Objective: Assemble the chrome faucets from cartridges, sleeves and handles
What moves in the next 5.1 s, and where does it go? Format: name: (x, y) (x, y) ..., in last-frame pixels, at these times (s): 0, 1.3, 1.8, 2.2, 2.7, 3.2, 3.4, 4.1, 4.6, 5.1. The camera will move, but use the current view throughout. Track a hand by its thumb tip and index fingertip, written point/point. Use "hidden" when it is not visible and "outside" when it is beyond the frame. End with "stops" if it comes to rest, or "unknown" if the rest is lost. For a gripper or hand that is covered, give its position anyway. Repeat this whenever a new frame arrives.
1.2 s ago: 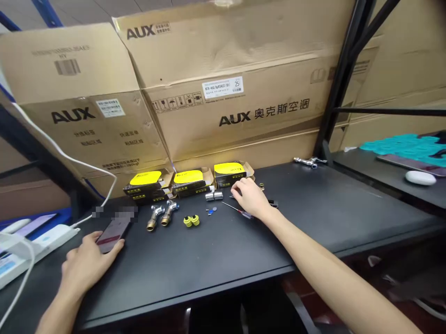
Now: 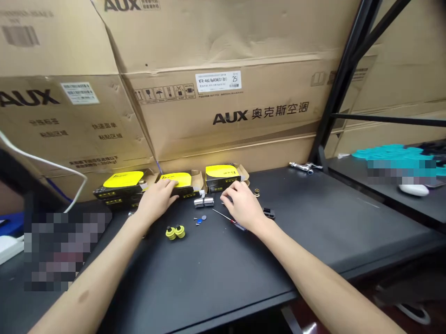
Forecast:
yellow and black box: (179, 182) (212, 162) (220, 166) (217, 168) (213, 171) stops
yellow and black box: (184, 194) (184, 194) (184, 194) (184, 194) (184, 194) (184, 194) (182, 189) (179, 185) (175, 184) (177, 178)
left hand: (177, 195)/(179, 188) (183, 189)/(183, 174) (181, 203)/(181, 195) (183, 203)/(181, 195) (184, 200)/(182, 191) (185, 199)/(183, 194) (186, 199)/(184, 195) (183, 195)/(180, 186) (178, 194)/(177, 183) (178, 191)/(187, 178)
right hand: (223, 196)/(222, 199) (231, 174)/(227, 163) (241, 172)/(236, 164) (239, 175)/(234, 167) (219, 187)/(218, 178) (208, 207)/(207, 201) (208, 208)/(206, 200) (207, 206)/(206, 194) (207, 196)/(207, 184) (212, 183)/(212, 169)

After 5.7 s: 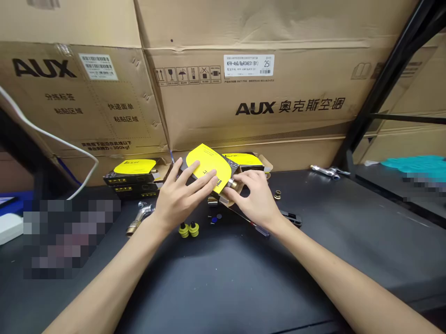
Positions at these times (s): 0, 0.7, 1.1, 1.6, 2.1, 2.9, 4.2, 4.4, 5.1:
yellow and black box: (207, 170) (201, 168) (191, 166) (200, 167) (193, 165) (196, 174) (207, 181) stops
chrome faucet body: (232, 185) (227, 175) (231, 167) (248, 152) (245, 159) (245, 160) (227, 177) (222, 180) (209, 176)
chrome lever handle with cartridge: hidden hidden (237, 157) (256, 141) (252, 149) (251, 149) (237, 161) (213, 162) (196, 164)
small brass nozzle fitting: hidden hidden (211, 172) (226, 150) (225, 161) (225, 164) hidden hidden (230, 185)
left hand: (204, 188)/(219, 181) (194, 181)/(206, 169) (185, 178)/(193, 165) (190, 180)/(184, 166) (188, 178)/(182, 167) (194, 184)/(194, 175) (209, 174)/(216, 173) (217, 179)/(221, 176) (212, 184)/(208, 170)
right hand: (224, 189)/(228, 181) (233, 179)/(234, 174) (242, 172)/(246, 167) (255, 164)/(262, 159) (252, 167)/(258, 161) (251, 167)/(257, 162) (229, 197)/(229, 186) (223, 203)/(219, 186) (245, 175)/(235, 173)

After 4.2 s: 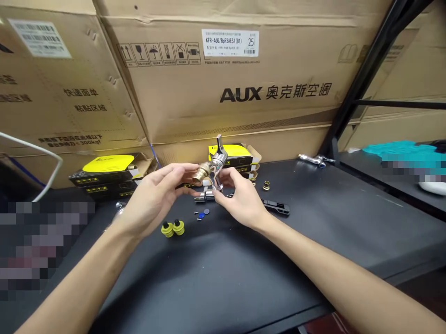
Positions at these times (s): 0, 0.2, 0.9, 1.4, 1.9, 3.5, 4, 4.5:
chrome faucet body: (210, 171) (205, 174) (190, 170) (213, 197) (205, 205) (201, 182) (176, 173) (187, 176)
chrome lever handle with cartridge: (220, 152) (193, 154) (173, 158) (198, 192) (205, 197) (191, 169) (160, 162) (174, 166)
small brass nozzle fitting: hidden hidden (214, 180) hidden hidden (213, 184) (258, 176) (257, 183)
blue handle cap: hidden hidden hidden (192, 190) (200, 195) (184, 165) hidden hidden
left hand: (187, 168)/(197, 167) (198, 174)/(204, 170) (192, 179)/(189, 164) (206, 205)/(212, 190) (209, 208)/(216, 203) (204, 182)/(194, 181) (182, 169)/(172, 172) (191, 175)/(182, 177)
right hand: (213, 192)/(214, 180) (206, 199)/(201, 181) (230, 167)/(219, 166) (226, 176)/(205, 188) (220, 174)/(199, 192) (209, 190)/(210, 176) (259, 179)/(258, 176) (259, 191)/(253, 180)

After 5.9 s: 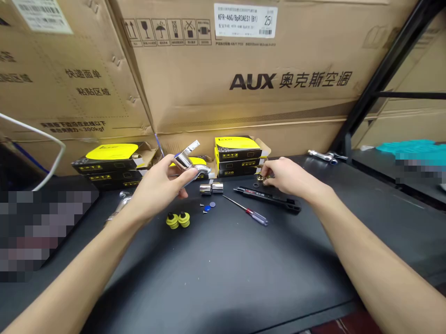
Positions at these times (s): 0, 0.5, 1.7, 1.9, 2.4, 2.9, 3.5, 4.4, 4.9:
chrome faucet body: (196, 172) (198, 171) (187, 181) (196, 178) (204, 169) (187, 154) (195, 161) (200, 168) (161, 158)
chrome lever handle with cartridge: (183, 158) (185, 158) (201, 170) (214, 184) (219, 178) (208, 167) (217, 171) (221, 178) (221, 173)
blue handle cap: hidden hidden (197, 171) (215, 188) hidden hidden hidden hidden hidden
left hand: (202, 169)/(192, 170) (202, 170)/(193, 171) (200, 183)/(196, 178) (198, 183)/(203, 175) (212, 185)/(203, 184) (199, 164)/(191, 168) (213, 168)/(201, 178) (213, 176)/(205, 183) (173, 150)/(172, 158)
right hand: (267, 182)/(264, 180) (277, 180)/(271, 173) (250, 159)/(252, 159) (224, 167)/(224, 171) (218, 181)/(224, 174) (216, 177)/(218, 156) (224, 181)/(220, 172) (217, 171)/(212, 174) (221, 179)/(222, 169)

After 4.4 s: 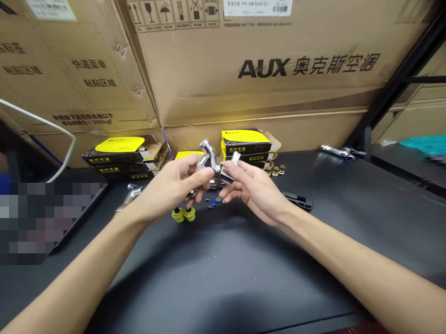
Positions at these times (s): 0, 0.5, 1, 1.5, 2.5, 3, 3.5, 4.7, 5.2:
chrome faucet body: (206, 161) (166, 150) (165, 158) (174, 178) hidden hidden hidden hidden hidden
chrome lever handle with cartridge: (228, 172) (228, 167) (229, 170) (226, 177) (198, 164) (195, 160) (202, 168) (202, 175) (201, 170)
black utility knife: (293, 199) (293, 199) (293, 199) (293, 199) (293, 199) (254, 178) (239, 176) (253, 189) hidden
small screwdriver: (255, 207) (255, 207) (255, 207) (255, 207) (255, 207) (255, 207) (255, 207) (255, 207) (243, 185)
blue handle cap: hidden hidden hidden (233, 177) (205, 164) (200, 160) (209, 174) (219, 212) (219, 212)
left hand: (219, 170)/(211, 177) (177, 142)/(176, 150) (181, 159)/(172, 159) (178, 186)/(171, 178) (207, 175)/(204, 168) (201, 165)/(198, 174) (213, 178)/(206, 185) (206, 183)/(211, 172) (208, 179)/(201, 177)
right hand: (223, 164)/(218, 168) (227, 173)/(228, 163) (225, 173)/(229, 168) (224, 181)/(224, 176) (250, 170)/(256, 177) (252, 183)/(254, 176) (237, 181)/(238, 171) (255, 190)/(261, 191) (245, 188)/(244, 189)

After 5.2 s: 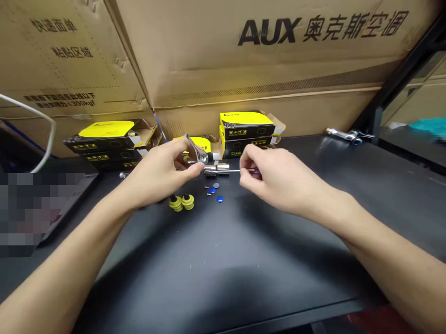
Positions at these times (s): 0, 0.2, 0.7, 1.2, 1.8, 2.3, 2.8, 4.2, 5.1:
chrome lever handle with cartridge: (197, 155) (197, 154) (197, 153) (196, 152) (196, 152) (206, 154) (201, 153) (215, 153) (212, 164)
small screwdriver: (245, 171) (243, 168) (243, 165) (243, 164) (243, 164) (232, 174) (222, 171) stops
left hand: (205, 165)/(198, 163) (203, 167)/(201, 162) (204, 164)/(205, 153) (205, 164)/(203, 156) (206, 164)/(201, 157) (206, 166)/(205, 163) (209, 167)/(196, 172) (215, 167)/(215, 164) (216, 172)/(221, 165)
right hand: (246, 173)/(246, 175) (241, 168)/(240, 171) (241, 165)/(240, 169) (242, 165)/(241, 168) (241, 165)/(240, 169) (229, 169)/(229, 185) (222, 174)/(234, 184) (223, 166)/(242, 202) (220, 169)/(244, 204)

